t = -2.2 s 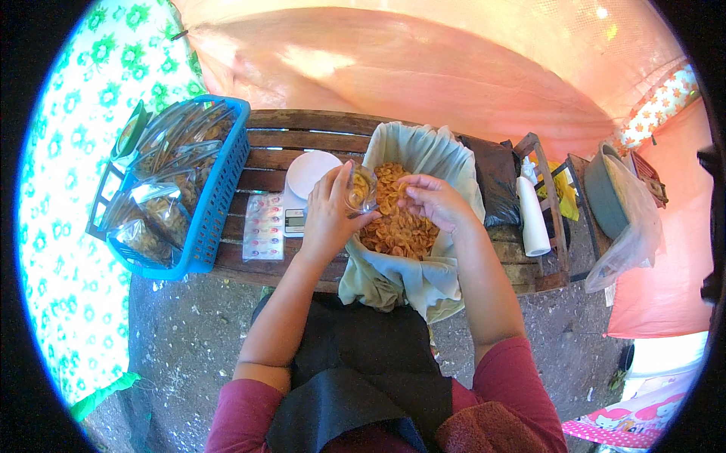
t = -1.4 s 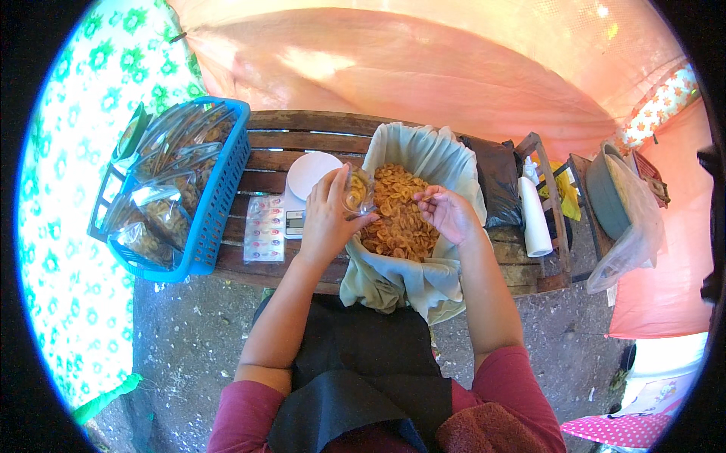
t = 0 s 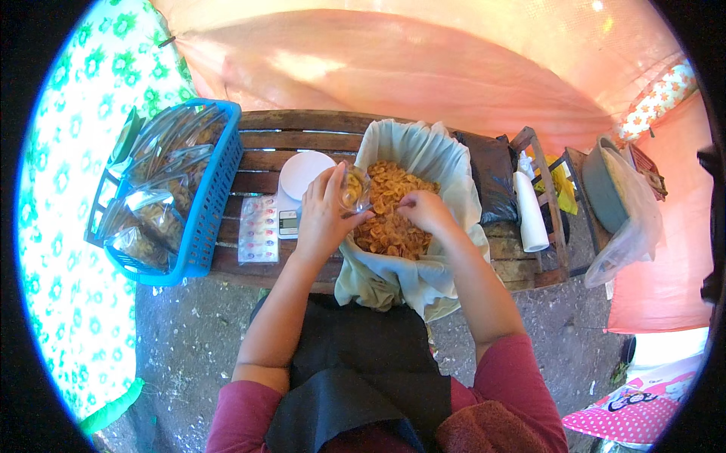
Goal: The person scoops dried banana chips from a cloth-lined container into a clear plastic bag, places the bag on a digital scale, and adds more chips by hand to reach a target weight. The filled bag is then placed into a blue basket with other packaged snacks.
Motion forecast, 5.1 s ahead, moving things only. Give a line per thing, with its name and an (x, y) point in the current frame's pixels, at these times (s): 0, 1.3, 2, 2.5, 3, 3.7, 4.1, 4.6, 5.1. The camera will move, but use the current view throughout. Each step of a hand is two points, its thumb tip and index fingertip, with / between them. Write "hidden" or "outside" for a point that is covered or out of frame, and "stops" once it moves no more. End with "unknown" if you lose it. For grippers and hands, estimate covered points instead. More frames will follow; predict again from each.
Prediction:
clear plastic bag of banana chips: (354, 190) (348, 194) (353, 193) (352, 191) (351, 189) (324, 165) (297, 184) (304, 192) (304, 189)
right hand: (399, 212)/(403, 208) (396, 189)/(396, 178) (394, 185)/(402, 180) (377, 160)/(376, 153) (395, 170)/(395, 166) (330, 197)/(330, 188) (325, 174)/(322, 168) (321, 193)/(327, 181) (320, 181)/(328, 170)

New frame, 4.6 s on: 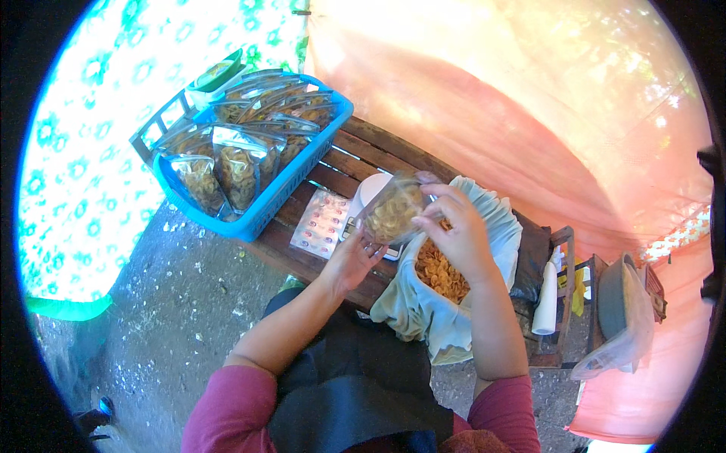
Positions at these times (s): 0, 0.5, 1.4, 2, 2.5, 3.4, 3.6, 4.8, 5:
clear plastic bag of banana chips: (392, 211) (410, 210) (398, 243) (399, 243) (389, 249) (388, 276) (396, 271) (431, 183) (419, 183)
left hand: (358, 221)/(372, 222) (378, 239)/(365, 212) (384, 265)/(393, 247) (385, 261)/(392, 239) (378, 255)/(385, 236) (403, 273)/(404, 258) (398, 280)/(404, 261) (355, 245)/(372, 228) (359, 251)/(377, 236)
right hand: (421, 219)/(431, 212) (426, 209)/(435, 203) (421, 232)/(426, 225) (418, 232)/(426, 225) (401, 235)/(405, 227) (415, 263)/(418, 255) (415, 248)/(417, 241) (449, 184)/(456, 179) (439, 186)/(446, 181)

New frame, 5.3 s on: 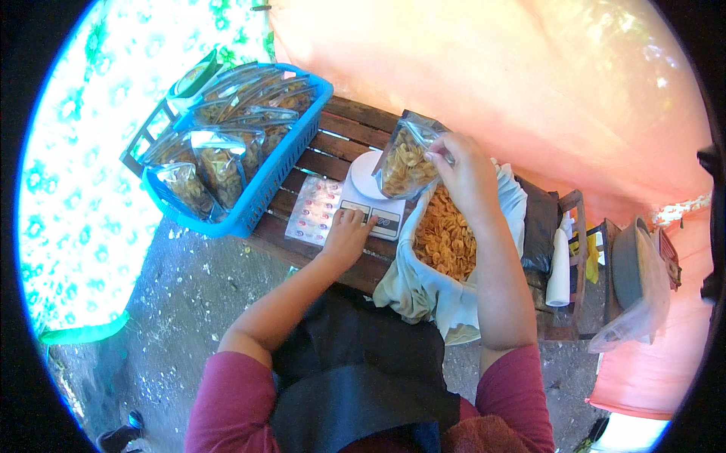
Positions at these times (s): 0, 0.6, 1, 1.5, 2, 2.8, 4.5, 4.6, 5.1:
clear plastic bag of banana chips: (408, 157) (395, 153) (391, 154) (387, 159) (392, 156) stops
banana chip: hidden hidden hidden hidden hidden hidden (451, 167) (439, 138) hidden
left hand: (358, 234)/(374, 214) (337, 177)/(330, 150) (368, 155)/(353, 122) (381, 159)/(363, 120) (382, 154)/(361, 117) (362, 149)/(345, 121) (364, 161)/(349, 141) (370, 158)/(352, 137) (373, 145)/(364, 124)
right hand: (432, 155)/(437, 149) (410, 144)/(413, 137) (403, 144)/(406, 137) (403, 146)/(404, 134) (434, 237)/(434, 212) (473, 223)/(470, 214) (449, 173)/(453, 173) (439, 141)/(443, 139) (415, 123)/(420, 118)

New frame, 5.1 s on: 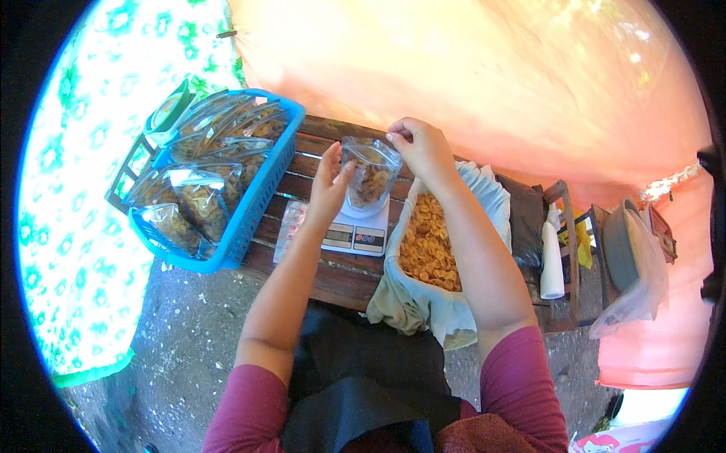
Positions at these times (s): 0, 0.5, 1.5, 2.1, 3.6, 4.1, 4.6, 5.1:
small handful of banana chips: hidden hidden hidden hidden hidden (460, 240) (462, 244) (429, 170)
left hand: (349, 164)/(339, 143) (344, 165)/(344, 156) (338, 165)/(338, 155) (335, 167)/(334, 154) (329, 167)/(327, 152) (315, 173)/(313, 155) (425, 238)/(435, 222) (375, 202)/(380, 185)
right hand: (388, 139)/(393, 132) (397, 160)/(394, 154) (423, 239)/(424, 235) (409, 246)/(409, 239) (439, 227)/(450, 209) (456, 233)/(452, 222) (467, 235)/(456, 225) (434, 176)/(431, 166)

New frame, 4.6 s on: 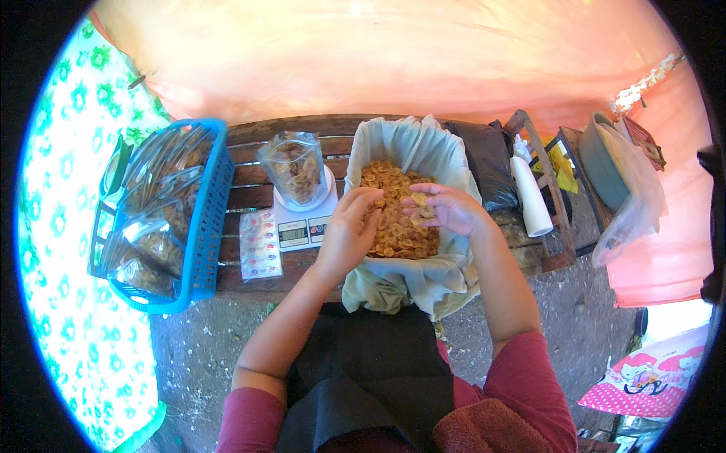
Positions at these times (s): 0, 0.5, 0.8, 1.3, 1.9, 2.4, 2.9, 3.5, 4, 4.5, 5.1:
small handful of banana chips: (422, 205) (357, 141) hidden hidden hidden hidden hidden hidden hidden hidden hidden
left hand: (374, 213)/(378, 193) (307, 193)/(305, 175) (269, 199)/(262, 181) (353, 218)/(352, 196) (345, 222)/(340, 194) (344, 223)/(337, 195) (346, 222)/(338, 194) (267, 196)/(241, 178) (315, 208)/(297, 184) (321, 215)/(311, 192) (319, 218)/(314, 196)
right hand: (424, 195)/(411, 187) (364, 145)/(358, 136) (317, 125)/(313, 119) (396, 204)/(419, 187) (401, 203)/(398, 196) (401, 201)/(404, 196) (399, 206)/(405, 200) (298, 127)/(302, 120) (391, 210)/(395, 203) (401, 206)/(402, 200) (400, 210)/(402, 209)

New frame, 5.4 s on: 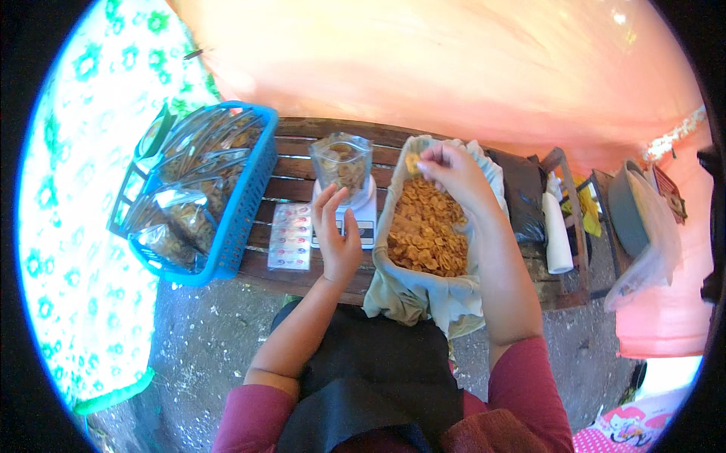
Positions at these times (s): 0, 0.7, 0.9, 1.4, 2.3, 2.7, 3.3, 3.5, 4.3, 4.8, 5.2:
left hand: (347, 213)/(344, 191) (363, 223)/(362, 202) (385, 235)/(390, 210) (382, 235)/(387, 207) stops
right hand: (416, 166)/(419, 163) (432, 182)/(444, 185) (413, 219)/(439, 203) (414, 239)/(422, 220) (426, 233)/(425, 225) (442, 215)/(442, 213) (410, 222)/(403, 208) (412, 221)/(406, 208) (416, 217)/(415, 209) (413, 207)/(414, 202) (427, 211)/(424, 208)

